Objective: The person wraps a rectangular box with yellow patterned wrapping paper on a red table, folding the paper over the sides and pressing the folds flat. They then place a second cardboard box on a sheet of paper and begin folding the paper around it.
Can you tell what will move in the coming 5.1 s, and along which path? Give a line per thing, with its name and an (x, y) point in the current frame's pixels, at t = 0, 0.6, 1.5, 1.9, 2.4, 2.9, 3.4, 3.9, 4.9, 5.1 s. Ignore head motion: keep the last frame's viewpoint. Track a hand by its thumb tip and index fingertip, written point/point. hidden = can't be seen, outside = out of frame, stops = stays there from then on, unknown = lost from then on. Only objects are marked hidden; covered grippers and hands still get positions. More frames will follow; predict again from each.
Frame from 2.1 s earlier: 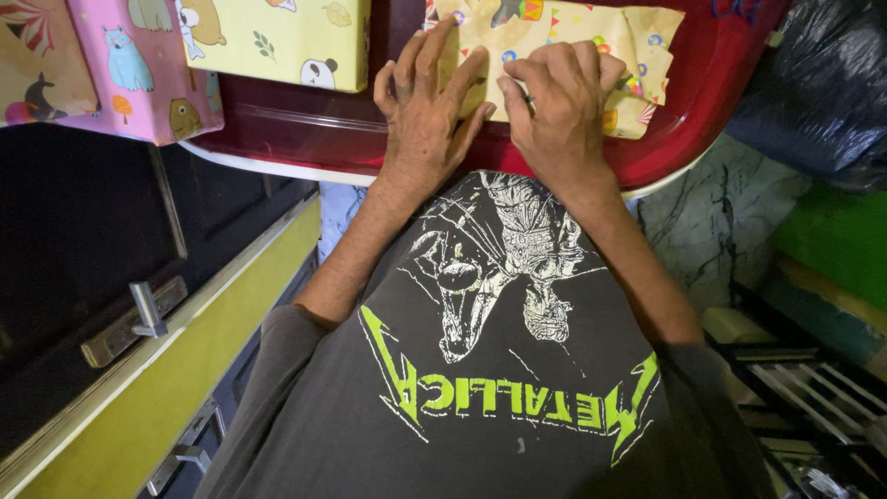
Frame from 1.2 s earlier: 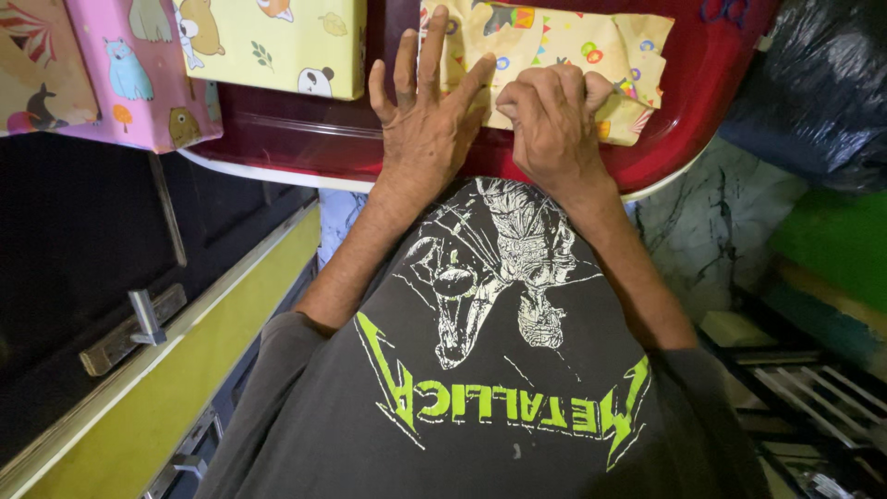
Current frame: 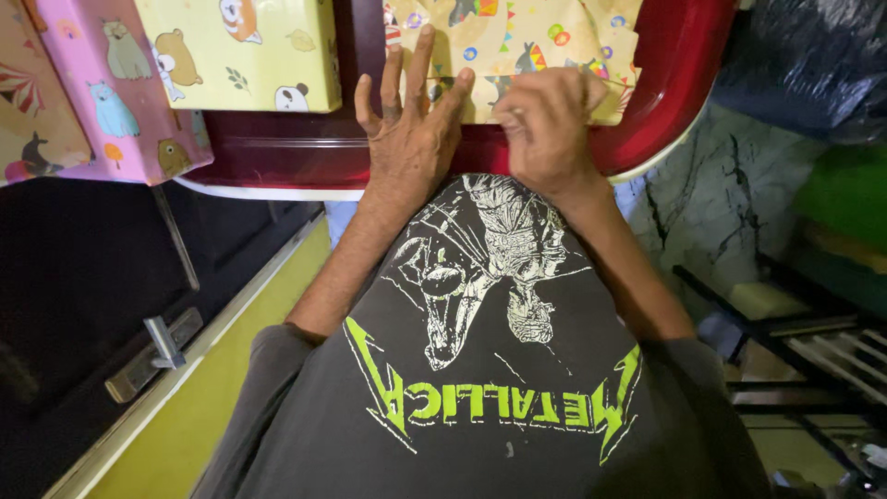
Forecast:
left hand: (448, 112)/(464, 78) (440, 115)/(466, 73) (440, 119)/(467, 79) (442, 115)/(470, 76) (440, 118)/(467, 77) (442, 117)/(465, 79) (442, 114)/(461, 72) (444, 112)/(471, 63) (487, 123)/(511, 84) (489, 122)/(514, 82)
right hand: (506, 106)/(506, 105) (726, 68)/(716, 67) (751, 47)/(731, 47) (743, 45)/(727, 45) (729, 62)/(720, 43) (726, 74)/(726, 41) (607, 110)/(616, 96) (555, 100)/(562, 88) (703, 69)/(696, 77) (741, 59)/(733, 65)

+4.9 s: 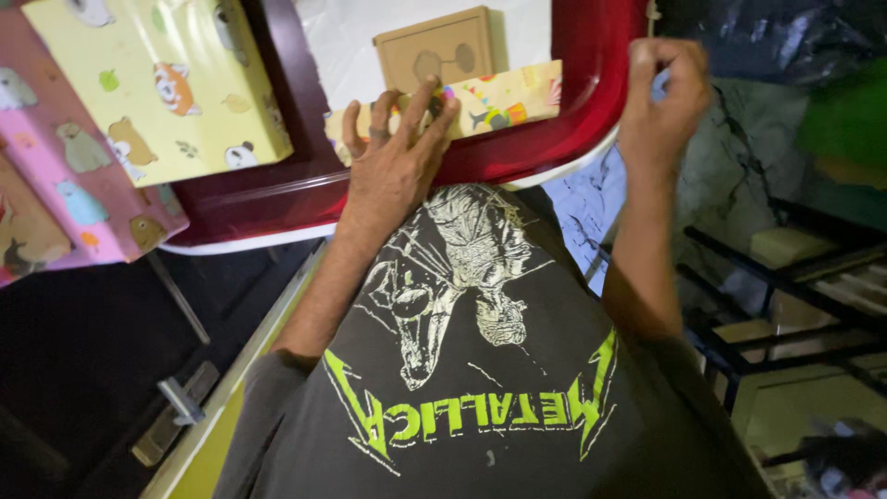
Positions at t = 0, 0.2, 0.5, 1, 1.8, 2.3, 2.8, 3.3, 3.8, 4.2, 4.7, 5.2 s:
left hand: (441, 140)/(451, 102) (442, 139)/(454, 100) (443, 140)/(457, 100) (444, 142)/(457, 103) (447, 142)/(457, 101) (447, 141)/(459, 101) (445, 141)/(457, 101) (456, 153)/(447, 94) (461, 178)/(441, 155) (458, 182)/(441, 157) (461, 181)/(443, 155) (455, 187)/(442, 162)
right hand: (641, 50)/(636, 57) (683, 29)/(678, 35) (679, 29)/(674, 30) (656, 33)/(665, 34) (669, 41)/(667, 30) (665, 36)/(662, 32) (654, 39)/(662, 34) (667, 28)/(669, 25) (667, 19)/(672, 16) (644, 27)/(662, 16) (657, 13)/(655, 11) (670, 10)/(662, 11)

